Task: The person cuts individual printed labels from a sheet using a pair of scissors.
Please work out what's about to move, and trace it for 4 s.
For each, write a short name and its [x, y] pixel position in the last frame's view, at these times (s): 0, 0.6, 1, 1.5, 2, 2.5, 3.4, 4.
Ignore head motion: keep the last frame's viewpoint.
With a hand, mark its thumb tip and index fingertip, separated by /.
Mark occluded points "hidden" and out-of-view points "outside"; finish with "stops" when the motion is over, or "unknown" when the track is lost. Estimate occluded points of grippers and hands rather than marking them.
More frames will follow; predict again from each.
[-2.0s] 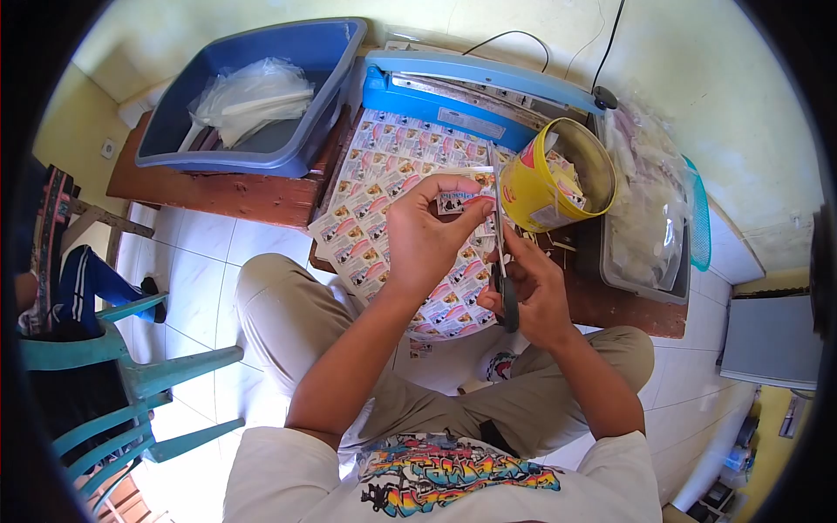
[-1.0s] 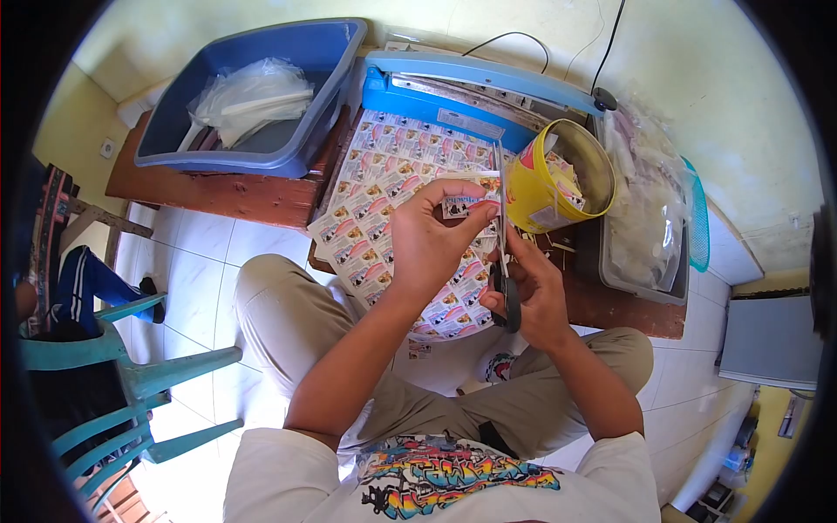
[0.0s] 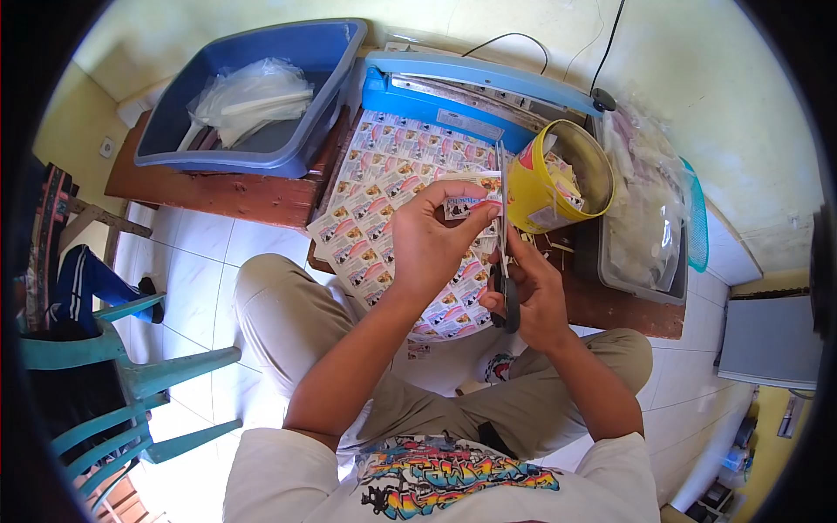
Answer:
black-handled scissors: [504, 245] [507, 244] [507, 244] [508, 244] [509, 242] [491, 246] [471, 242] [474, 242]
small stack of printed labels: [472, 199] [474, 203] [474, 203] [474, 204] [472, 202] [454, 180] [442, 178] [453, 179]
left hand: [494, 210]/[480, 196] [496, 216]/[484, 196] [496, 215]/[484, 197] [494, 216]/[483, 199] [493, 215]/[481, 196] [457, 200]/[459, 186] [446, 204]/[447, 191] [460, 206]/[462, 192]
right hand: [475, 303]/[503, 220] [480, 298]/[508, 217] [481, 298]/[508, 215] [481, 298]/[507, 218] [480, 296]/[505, 218] [472, 285]/[498, 224] [480, 277]/[474, 234] [479, 276]/[484, 226]

